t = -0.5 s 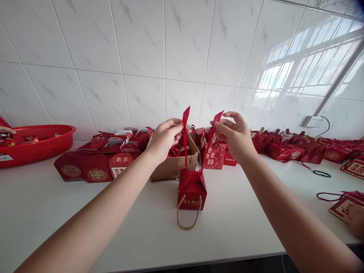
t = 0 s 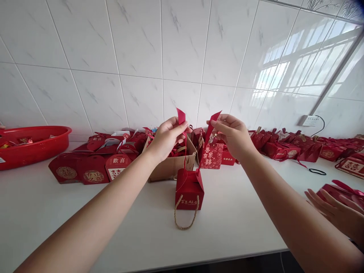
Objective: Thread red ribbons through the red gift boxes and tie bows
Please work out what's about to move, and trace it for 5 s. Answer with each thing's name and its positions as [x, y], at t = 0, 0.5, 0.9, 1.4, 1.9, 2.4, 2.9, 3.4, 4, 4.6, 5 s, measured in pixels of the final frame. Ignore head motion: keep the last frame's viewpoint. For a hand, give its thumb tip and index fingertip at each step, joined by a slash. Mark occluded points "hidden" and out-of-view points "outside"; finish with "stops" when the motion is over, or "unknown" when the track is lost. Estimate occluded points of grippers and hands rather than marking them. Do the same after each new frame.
red satin ribbon: [186, 154] [184, 151] [186, 147] [186, 147] [187, 145] [189, 145] [196, 138] [200, 137] [199, 140] [193, 151] [190, 150]
left hand: [190, 123]/[188, 127] [192, 124]/[189, 126] [192, 117]/[191, 121] [196, 119]/[193, 123] [195, 116]/[192, 119] [197, 114]/[193, 115] [206, 122]/[203, 123] [207, 127]/[196, 128] [202, 128]/[195, 128] [193, 144]/[195, 142] [182, 152]/[189, 143]
right hand: [212, 122]/[216, 122] [213, 117]/[216, 122] [211, 118]/[213, 123] [212, 116]/[214, 120] [212, 115]/[213, 121] [211, 113]/[212, 117] [201, 120]/[204, 121] [205, 122]/[203, 131] [203, 128]/[200, 138] [198, 150]/[194, 155] [197, 147]/[191, 151]

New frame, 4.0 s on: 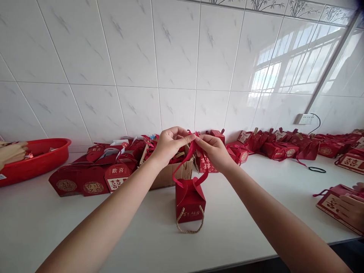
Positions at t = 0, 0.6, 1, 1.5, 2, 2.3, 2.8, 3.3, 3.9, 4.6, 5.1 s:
red satin ribbon: [193, 149] [188, 160] [186, 158] [190, 155] [185, 168] [187, 176] [190, 187] [189, 188] [190, 185] stops
left hand: [196, 138]/[189, 137] [188, 153]/[190, 150] [179, 160]/[185, 151] [180, 149]/[180, 144] [161, 164]/[164, 164] [152, 175]/[154, 175] [145, 203]/[146, 204] [141, 207]/[140, 212] [149, 214]/[155, 200] [180, 193]/[181, 186] [160, 171]/[166, 171]
right hand: [196, 137]/[194, 146] [193, 159]/[190, 163] [193, 154]/[188, 158] [194, 146]/[190, 150] [213, 158]/[214, 165] [224, 167]/[225, 173] [227, 186]/[227, 193] [235, 191]/[236, 197] [227, 183]/[225, 182] [193, 205]/[191, 178] [238, 162]/[246, 143]

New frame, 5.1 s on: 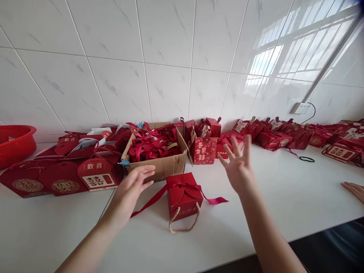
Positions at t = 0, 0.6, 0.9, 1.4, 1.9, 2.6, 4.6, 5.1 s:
small red gift box with gold rope handle: [184, 196] [184, 196] [184, 198] [183, 202] [182, 201] [186, 202] [185, 208] [184, 210]
red satin ribbon: [183, 185] [183, 185] [184, 186] [187, 191] [185, 192] [189, 187] [190, 192] [189, 198]
left hand: [143, 170]/[152, 168] [170, 177]/[167, 186] [172, 179]/[169, 196] [181, 189]/[178, 189] [180, 190]/[169, 193] [182, 190]/[171, 192] [188, 178]/[185, 177] [186, 181]/[185, 180]
right hand: [242, 160]/[248, 136] [195, 172]/[200, 176] [191, 188]/[198, 183] [191, 190]/[207, 194] [196, 199]/[206, 198] [205, 188]/[199, 193] unknown

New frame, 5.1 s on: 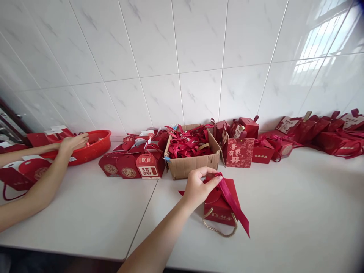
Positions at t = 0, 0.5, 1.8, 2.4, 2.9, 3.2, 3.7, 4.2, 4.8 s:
small red gift box with gold rope handle: [221, 202] [220, 199] [221, 198] [221, 199] [219, 205] [222, 207] [223, 206] [221, 194] hidden
red satin ribbon: [226, 192] [227, 189] [235, 178] [227, 180] [222, 190] [223, 193] [223, 195] [223, 182] [218, 180]
left hand: [222, 176]/[220, 176] [224, 175]/[222, 173] [229, 171]/[229, 171] [225, 173]/[230, 175] [213, 175]/[204, 179] [209, 187]/[196, 191] [217, 191]/[206, 200] [217, 179]/[204, 185] [220, 189]/[239, 191]

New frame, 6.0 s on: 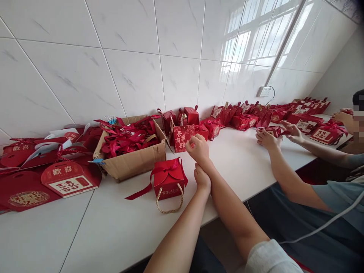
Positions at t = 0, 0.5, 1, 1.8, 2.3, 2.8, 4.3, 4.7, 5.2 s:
red satin ribbon: [166, 171] [166, 171] [166, 171] [166, 171] [166, 171] [166, 171] [170, 174] [169, 173] [174, 173]
right hand: [189, 142]/[189, 146] [186, 145]/[187, 149] [187, 145]/[188, 149] [195, 141]/[196, 146] [199, 140]/[200, 145] [190, 142]/[189, 147] [177, 173]/[186, 171] [178, 171]/[185, 174] [185, 168]/[182, 169]

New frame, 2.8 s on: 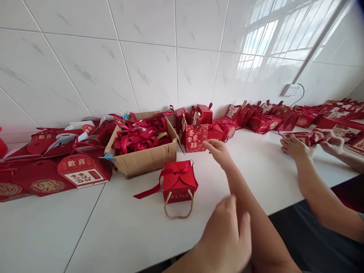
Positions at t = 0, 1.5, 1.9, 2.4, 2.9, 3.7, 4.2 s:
red satin ribbon: [176, 173] [180, 176] [179, 175] [185, 175] [186, 170] [181, 168] [181, 172]
right hand: [204, 144]/[202, 149] [188, 177]/[198, 176] [190, 176]/[197, 179] [197, 173]/[195, 174] [199, 161]/[196, 165] [181, 169]/[180, 172] [183, 167]/[182, 174]

